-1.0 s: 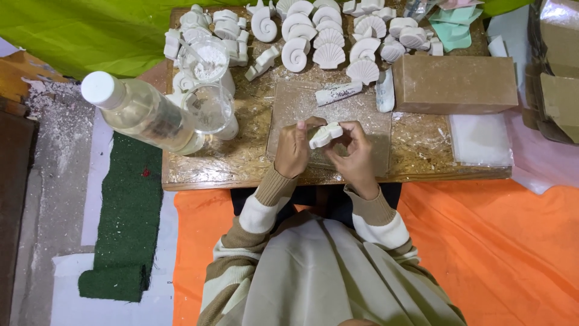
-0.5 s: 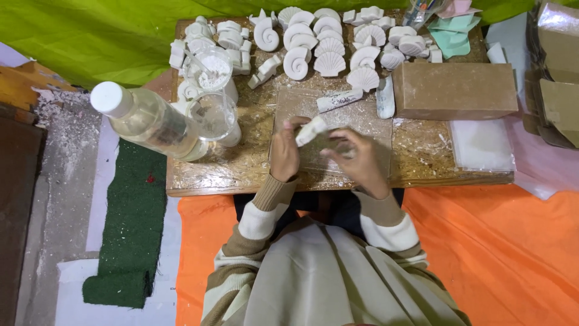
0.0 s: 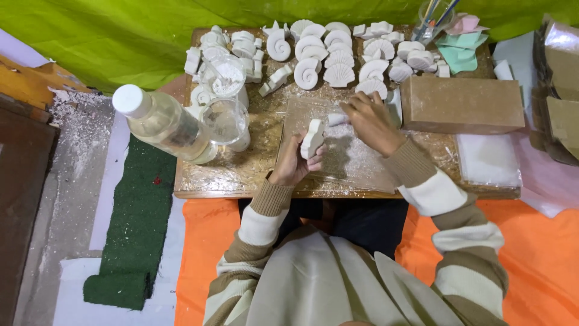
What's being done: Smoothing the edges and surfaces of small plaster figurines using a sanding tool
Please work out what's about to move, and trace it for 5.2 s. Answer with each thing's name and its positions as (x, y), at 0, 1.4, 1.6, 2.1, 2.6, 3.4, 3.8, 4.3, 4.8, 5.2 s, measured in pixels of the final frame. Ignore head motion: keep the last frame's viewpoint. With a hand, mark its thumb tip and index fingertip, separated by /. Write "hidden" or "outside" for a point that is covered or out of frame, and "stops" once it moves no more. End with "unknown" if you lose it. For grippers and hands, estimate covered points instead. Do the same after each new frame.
small white plaster figurine: (312, 139) (337, 152) (338, 155) (343, 159) stops
flat white sanding tool with dark speckles: (344, 117) (360, 166) (351, 169) (355, 172) (356, 171) (356, 162) (349, 171) (345, 174) (342, 176) (353, 161)
left hand: (305, 127)/(318, 137) (321, 143)/(334, 139) (321, 145)/(336, 142) (327, 141)/(343, 146) (333, 142)/(343, 152) (336, 143)/(346, 158) (334, 146)/(334, 134) (331, 142)/(340, 152) (330, 144)/(339, 144) (331, 146)/(335, 141)
right hand: (350, 116)/(344, 109) (350, 164)/(356, 164) (346, 194)/(352, 175) (356, 176)/(353, 177) (368, 207)/(353, 181) (356, 176)/(351, 171) (351, 182)/(348, 180) (347, 181)/(343, 179) (347, 186)/(340, 181) (349, 179)/(348, 171)

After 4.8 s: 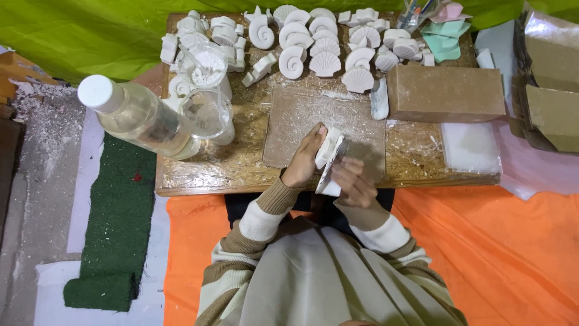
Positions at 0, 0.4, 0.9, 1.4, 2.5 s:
flat white sanding tool with dark speckles: (330, 166) (342, 149) (345, 149) (345, 149) (340, 159)
left hand: (317, 133)/(325, 133) (317, 135)/(321, 130) (326, 136)/(336, 137) (326, 131)/(333, 147) (327, 138)/(340, 134)
right hand: (335, 175)/(328, 171) (337, 168)/(336, 159) (341, 162)/(337, 159) (343, 160)/(340, 157) (344, 168)/(341, 164)

